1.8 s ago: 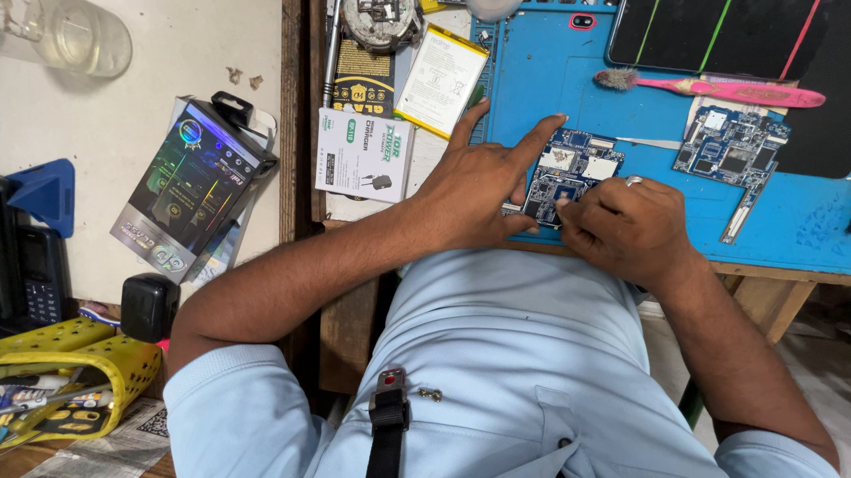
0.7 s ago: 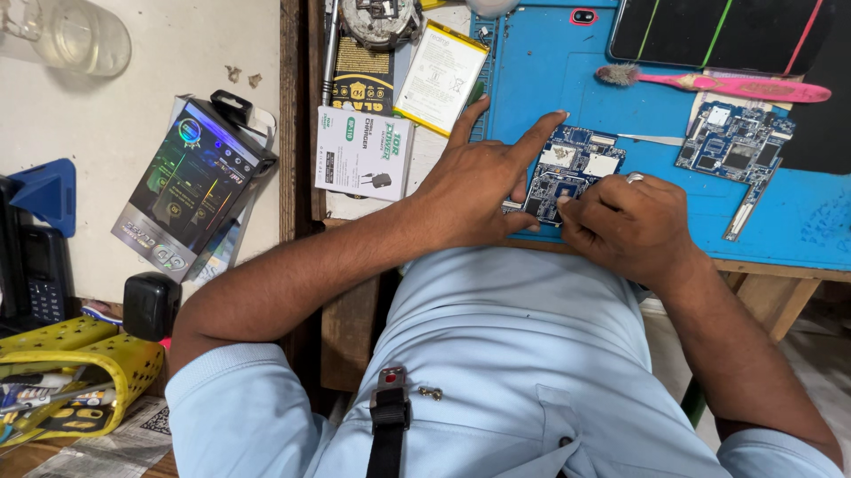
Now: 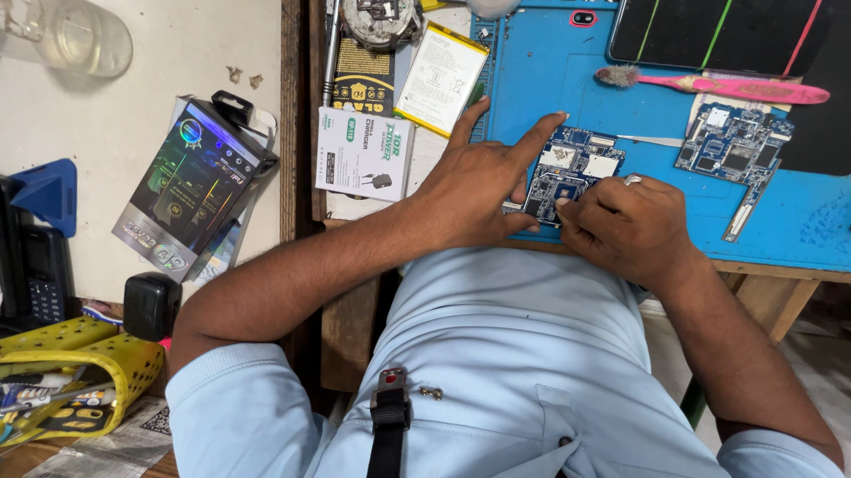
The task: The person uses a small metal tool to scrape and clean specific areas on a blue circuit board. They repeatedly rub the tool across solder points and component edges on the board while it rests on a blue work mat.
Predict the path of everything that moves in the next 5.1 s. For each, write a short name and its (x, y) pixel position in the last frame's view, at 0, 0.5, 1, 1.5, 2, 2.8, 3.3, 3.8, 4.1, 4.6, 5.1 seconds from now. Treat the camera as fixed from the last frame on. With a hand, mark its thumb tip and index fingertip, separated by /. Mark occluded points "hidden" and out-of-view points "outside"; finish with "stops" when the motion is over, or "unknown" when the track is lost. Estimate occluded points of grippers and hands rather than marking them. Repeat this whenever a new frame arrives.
blue circuit board with silver shields: (570, 177) (568, 180) (568, 179) (567, 187) (560, 188) (551, 205) (546, 212) (560, 186) (561, 186) (557, 189) (550, 187)
small thin metal scraping tool: (596, 191) (598, 192) (596, 193) (631, 180) (632, 172) (623, 173) (607, 185) (643, 173) (599, 196) (638, 181) (638, 181)
left hand: (529, 234)/(557, 114) (528, 235)/(555, 115) (524, 231)/(555, 115) (525, 236)/(552, 115) (522, 240)/(550, 131) (516, 251)/(547, 165) (511, 258)/(537, 158) (519, 240)/(548, 133) (525, 238)/(556, 115) (541, 225)/(539, 142) (534, 171)/(541, 139)
right hand: (561, 214)/(569, 216) (561, 213)/(567, 211) (563, 216)/(566, 214) (628, 180)/(635, 181) (639, 169)/(642, 175) (626, 185)/(627, 180) (614, 195)/(615, 189) (643, 167)/(646, 161) (597, 204)/(602, 194) (636, 183)/(643, 176) (636, 183)/(643, 176)

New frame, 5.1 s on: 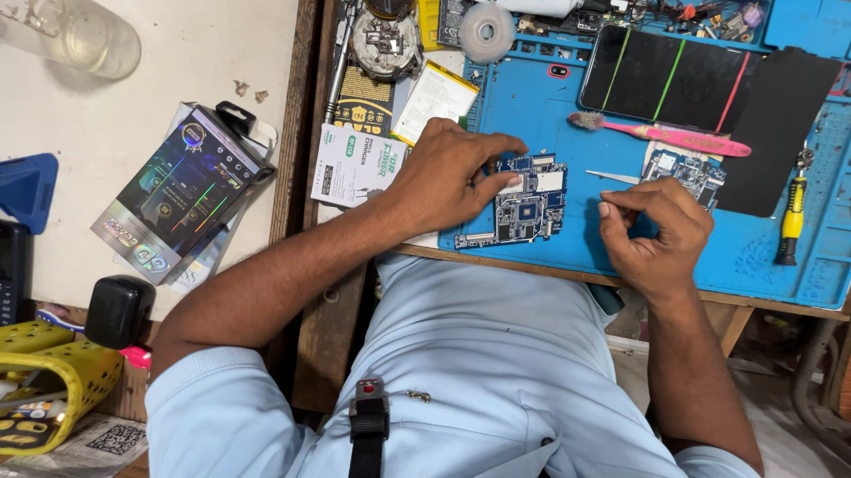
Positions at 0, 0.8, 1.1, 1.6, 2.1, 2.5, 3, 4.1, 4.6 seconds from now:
small thin metal scraping tool: (605, 198) (601, 197) (593, 198) (560, 204) (559, 205) (575, 208) (572, 207) (572, 215) (573, 214)
left hand: (513, 185)/(520, 156) (516, 162)/(512, 153) (515, 199)/(526, 123) (510, 213)/(530, 149) (511, 210)/(527, 153) stops
right hand: (604, 200)/(610, 194) (601, 199)/(607, 197) (592, 200)/(599, 193) (551, 210)/(557, 200) (549, 209)/(556, 204) (547, 216)/(556, 215) (550, 212)/(558, 213) (539, 230)/(548, 229) (540, 225)/(550, 229)

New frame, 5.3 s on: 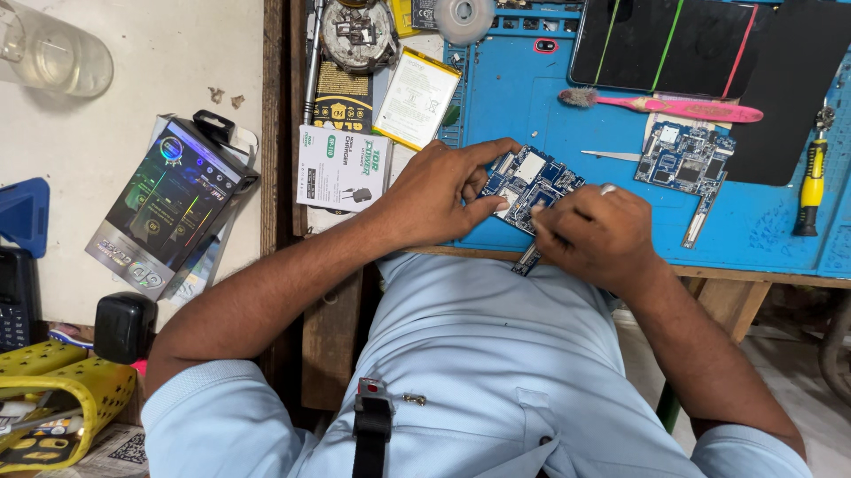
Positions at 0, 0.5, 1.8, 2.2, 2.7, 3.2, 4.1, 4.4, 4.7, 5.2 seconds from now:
blue circuit board with silver shields: (531, 191) (530, 192) (533, 192) (532, 192) (532, 191) (531, 193) (536, 157) (536, 163) (534, 164) (536, 173)
small thin metal scraping tool: (569, 203) (574, 200) (574, 204) (561, 202) (569, 200) (566, 202) (625, 174) (619, 177) (611, 183) (602, 193)
left hand: (500, 206)/(517, 145) (502, 207)/(520, 146) (501, 208)/(518, 145) (503, 208)/(519, 143) (502, 207)/(518, 144) (500, 209)/(517, 148) (499, 182)/(493, 130) (500, 186)/(496, 131) (497, 188)/(492, 134) (504, 196)/(503, 136)
right hand: (535, 217)/(549, 225) (540, 211)/(549, 211) (534, 214)/(549, 219) (543, 208)/(550, 205) (543, 207)/(551, 206) (542, 206)/(552, 209) (632, 183)/(637, 179) (624, 185)/(630, 181) (611, 189)/(616, 184) (600, 203)/(603, 204)

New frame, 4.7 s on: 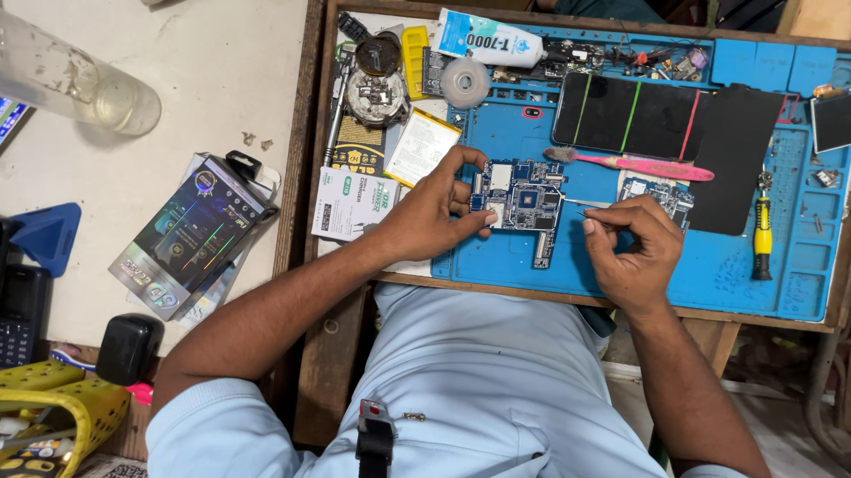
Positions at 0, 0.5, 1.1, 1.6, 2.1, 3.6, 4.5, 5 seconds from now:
blue circuit board with silver shields: (521, 195) (524, 204) (528, 230) stops
small thin metal scraping tool: (589, 212) (583, 223) (576, 234) (569, 228) (561, 220) (574, 220) (574, 226) (569, 228)
left hand: (491, 216)/(485, 171) (497, 224)/(494, 173) (506, 266)/(501, 231) (510, 259)/(531, 183) (508, 255)/(526, 183) (515, 253)/(533, 179) stops
right hand: (589, 218)/(593, 213) (581, 231)/(584, 232) (580, 236)/(582, 241) (580, 238)/(585, 234) (557, 228)/(559, 218) (540, 232)/(545, 227) (536, 236)/(541, 232) (534, 244)/(537, 239)

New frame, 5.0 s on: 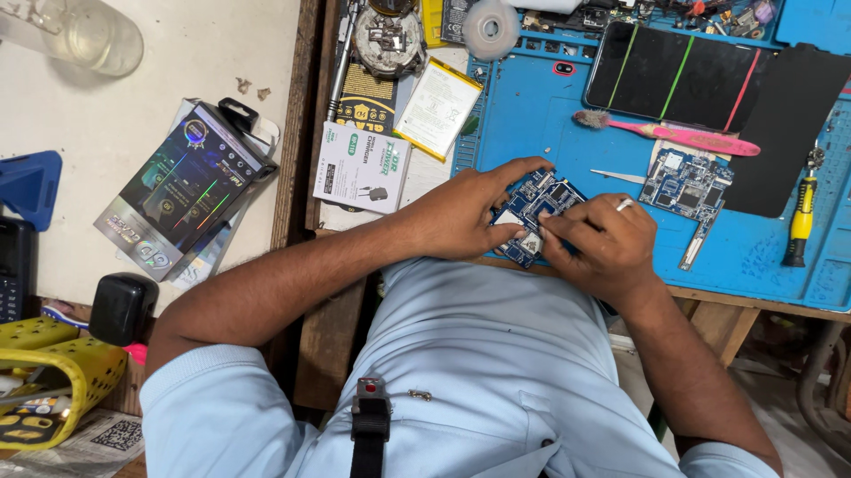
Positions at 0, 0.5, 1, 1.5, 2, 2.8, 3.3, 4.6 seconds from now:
blue circuit board with silver shields: (537, 216) (538, 224) (515, 252) (519, 226) (524, 234) (524, 224) (525, 222) (530, 208)
small thin metal scraping tool: (585, 212) (575, 219) (577, 227) (584, 218) (573, 216) (554, 213) (571, 220) hidden
left hand: (520, 236)/(550, 155) (506, 237)/(544, 163) (512, 231)/(540, 202) (505, 256)/(534, 180) (489, 263)/(544, 185) (489, 255)/(544, 180) (492, 253)/(545, 184) (500, 253)/(548, 175)
right hand: (544, 227)/(548, 222) (576, 224)/(582, 213) (586, 235)/(586, 223) (591, 230)/(592, 220) (577, 233)/(584, 224) (544, 223)/(546, 211) (539, 239)/(539, 230) (584, 227)/(587, 216)

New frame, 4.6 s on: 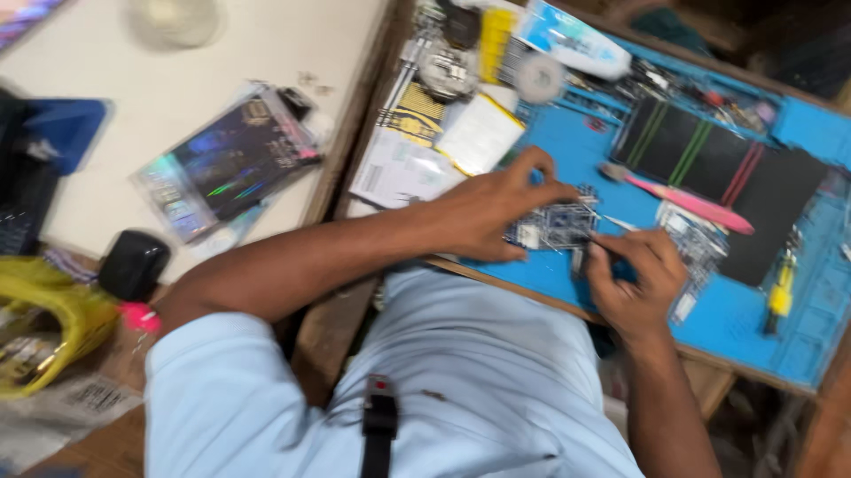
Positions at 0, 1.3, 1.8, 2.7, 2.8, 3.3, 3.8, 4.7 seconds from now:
blue circuit board with silver shields: (556, 223) (548, 230) (545, 231) (543, 232) (543, 232) (544, 232) (541, 235) (531, 249)
left hand: (519, 263)/(578, 194) (520, 263)/(568, 202) (521, 258)/(569, 202) (519, 260)/(573, 202) (518, 260)/(572, 202) (517, 260)/(572, 202) (517, 263)/(568, 204) (542, 223)/(561, 202)

